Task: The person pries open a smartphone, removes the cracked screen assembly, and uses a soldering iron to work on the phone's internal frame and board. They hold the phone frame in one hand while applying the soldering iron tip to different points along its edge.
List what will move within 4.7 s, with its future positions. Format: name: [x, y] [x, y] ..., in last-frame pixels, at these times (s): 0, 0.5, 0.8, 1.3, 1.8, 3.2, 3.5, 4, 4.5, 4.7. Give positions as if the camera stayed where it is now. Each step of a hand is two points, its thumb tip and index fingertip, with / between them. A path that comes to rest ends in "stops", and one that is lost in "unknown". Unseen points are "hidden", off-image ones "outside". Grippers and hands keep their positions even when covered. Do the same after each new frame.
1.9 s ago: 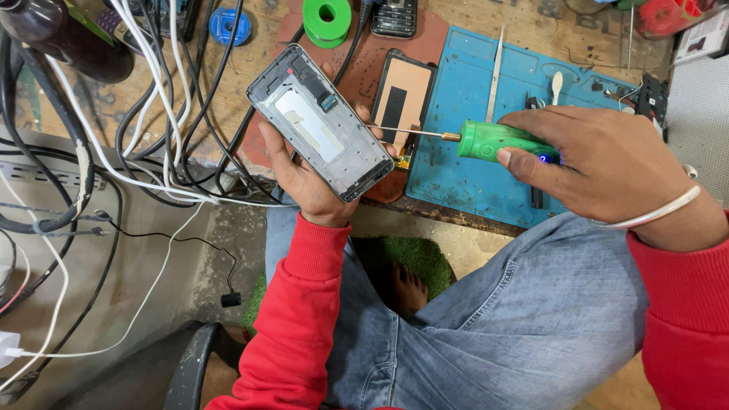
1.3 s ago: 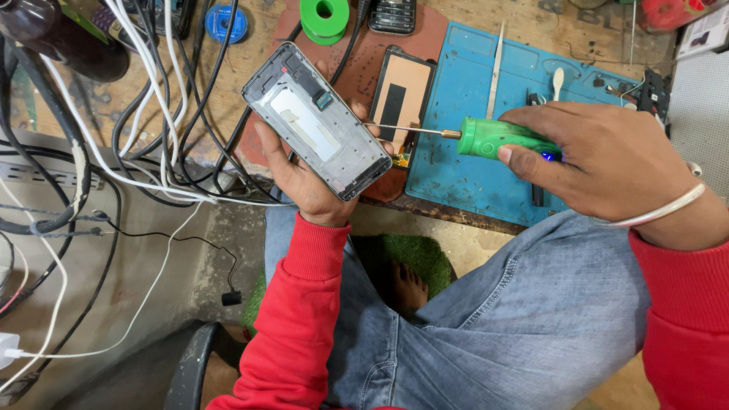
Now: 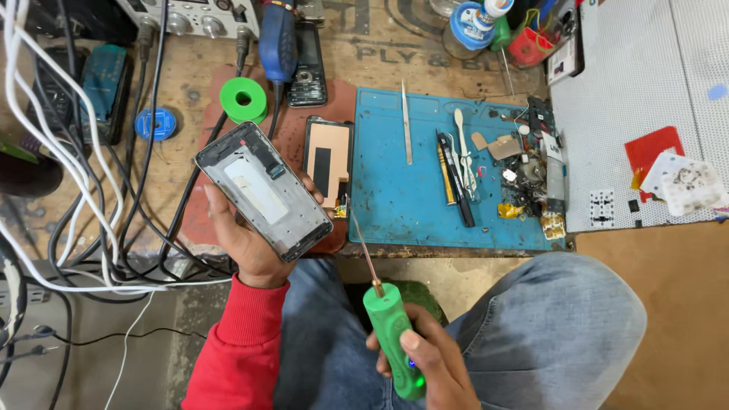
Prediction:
open smartphone frame: [263, 191] [274, 193] [274, 199] [269, 223] [254, 231] [265, 234] stops
green soldering iron tool: [391, 322] [394, 310] [388, 303] [374, 303] [366, 310] [371, 306] [369, 304] stops
left hand: [197, 187]/[260, 143] [208, 187]/[295, 163] [207, 196]/[295, 170] [205, 224]/[289, 191] [186, 237]/[263, 186] [199, 242]/[278, 190] [199, 242]/[280, 190] [202, 240]/[286, 199] [202, 241]/[282, 186] [203, 241]/[282, 192]
right hand: [412, 336]/[385, 317] [397, 324]/[404, 291] [389, 316]/[398, 283] [377, 316]/[383, 285] [371, 322]/[371, 297] [376, 317]/[375, 293] [375, 316]/[373, 292] [373, 313]/[372, 287] stops

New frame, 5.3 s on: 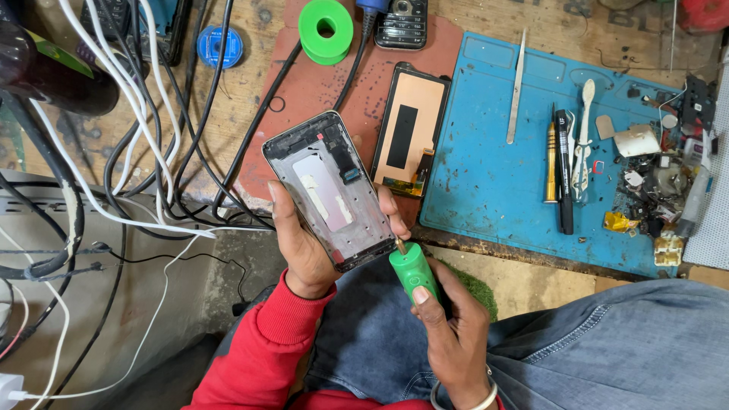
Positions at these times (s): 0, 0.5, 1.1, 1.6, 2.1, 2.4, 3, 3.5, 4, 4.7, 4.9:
left hand: [261, 184]/[355, 144] [263, 187]/[359, 161] [263, 187]/[357, 152] [262, 187]/[365, 163] [261, 184]/[353, 136] [258, 187]/[351, 138] [259, 186]/[350, 136] [257, 188]/[348, 137] [254, 186]/[342, 132] [257, 185]/[348, 139] [258, 185]/[349, 135]

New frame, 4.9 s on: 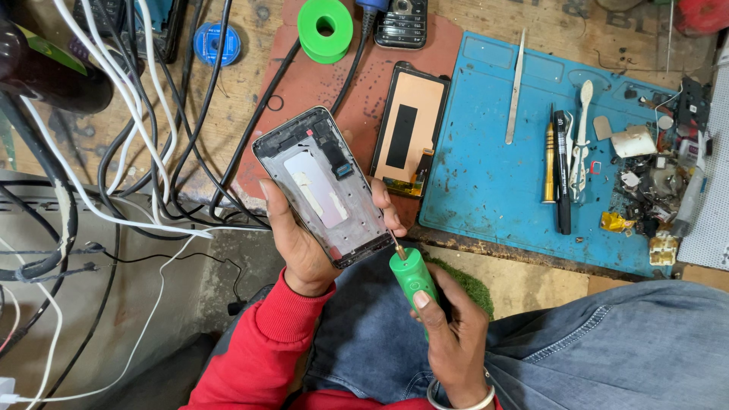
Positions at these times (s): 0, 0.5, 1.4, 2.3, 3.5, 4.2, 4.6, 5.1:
open smartphone frame: [322, 188] [325, 188] [332, 187] [332, 188] [339, 189] [342, 192] [345, 195] [348, 197]
green soldering iron tool: [415, 279] [414, 275] [417, 269] [416, 267] [422, 269] [424, 267] stops
left hand: [255, 185]/[346, 134] [256, 184]/[349, 137] [263, 183]/[368, 162] [263, 184]/[372, 174] [275, 180]/[369, 151] [279, 176]/[376, 159] [283, 177]/[377, 153] [286, 178]/[381, 162]
right hand: [422, 291]/[421, 266] [422, 289]/[421, 261] [425, 283]/[423, 257] [424, 281]/[423, 256] [428, 282]/[426, 254] [431, 280]/[426, 251] [431, 280]/[429, 251] [434, 278]/[432, 249]

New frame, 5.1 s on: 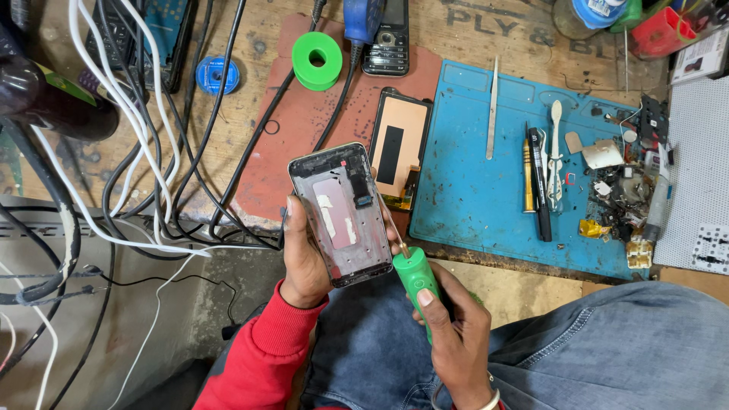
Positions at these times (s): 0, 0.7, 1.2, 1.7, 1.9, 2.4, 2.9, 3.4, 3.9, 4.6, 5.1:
open smartphone frame: [341, 214] [335, 209] [336, 212] [330, 209] [333, 210] [331, 213] [332, 212] [332, 213] [328, 210] [339, 217] [328, 232]
green soldering iron tool: [418, 278] [416, 284] [412, 283] [411, 291] [411, 288] [410, 287] [412, 289] [413, 291] [423, 316] [412, 278] [468, 294]
left hand: [281, 198]/[371, 181] [274, 204]/[362, 180] [281, 216]/[363, 183] [272, 219]/[354, 178] [276, 221]/[358, 180] [275, 220]/[360, 183] [274, 218]/[358, 181] [275, 219]/[357, 182] [267, 217]/[353, 183] [285, 212]/[363, 180] [273, 206]/[362, 187]
right hand: [426, 290]/[423, 262] [423, 297]/[421, 269] [419, 295]/[416, 267] [418, 301]/[413, 275] [416, 299]/[413, 273] [417, 299]/[411, 272] [420, 300]/[414, 275] [422, 306]/[418, 277] [429, 328]/[428, 300] [420, 289]/[413, 261] [482, 316]/[485, 281]

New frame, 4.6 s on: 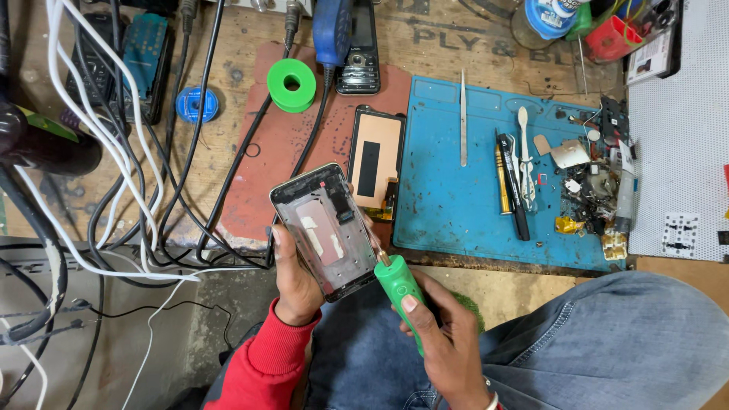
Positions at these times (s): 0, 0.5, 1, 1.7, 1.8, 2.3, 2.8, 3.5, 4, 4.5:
open smartphone frame: [323, 232] [315, 248] [325, 249] [327, 250] [327, 250] [328, 252] [327, 253] [328, 255] stops
green soldering iron tool: [401, 287] [457, 298] [440, 296] [436, 293] [436, 293] [438, 293] stops
left hand: [270, 232]/[346, 195] [258, 226]/[344, 201] [293, 247]/[322, 168] [299, 260]/[325, 172] [300, 260]/[326, 171] [299, 260]/[329, 173] [299, 260]/[331, 175] [300, 261]/[335, 178] [296, 257]/[336, 178] [299, 258]/[341, 182]
right hand: [409, 297]/[401, 270] [471, 318]/[472, 284] [450, 315]/[450, 285] [446, 310]/[448, 281] [447, 309]/[449, 280] [449, 309]/[448, 279] [448, 310]/[450, 280] [449, 309]/[452, 278] [449, 311]/[452, 279] [452, 308]/[458, 277]

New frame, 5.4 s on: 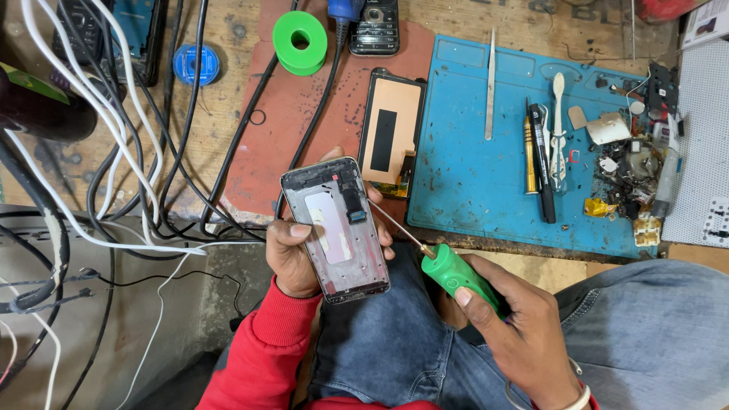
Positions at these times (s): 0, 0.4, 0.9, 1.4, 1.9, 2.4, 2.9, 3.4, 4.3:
open smartphone frame: [335, 229] [334, 228] [307, 230] [289, 242] [290, 241] [297, 240] [335, 232] stops
green soldering iron tool: [452, 273] [453, 276] [441, 319] [441, 322] [439, 320] [438, 319] [456, 277] stops
left hand: [302, 233]/[340, 147] [302, 233]/[336, 145] [269, 218]/[304, 134] [250, 218]/[275, 146] [252, 218]/[277, 147] [257, 226]/[288, 150] [300, 237]/[329, 143] [305, 238]/[335, 147] [303, 236]/[337, 148]
right hand: [462, 294]/[468, 260] [463, 297]/[468, 263] [461, 339]/[450, 291] [458, 344]/[447, 292] [458, 342]/[446, 291] [455, 341]/[448, 288] [466, 297]/[472, 260] stops

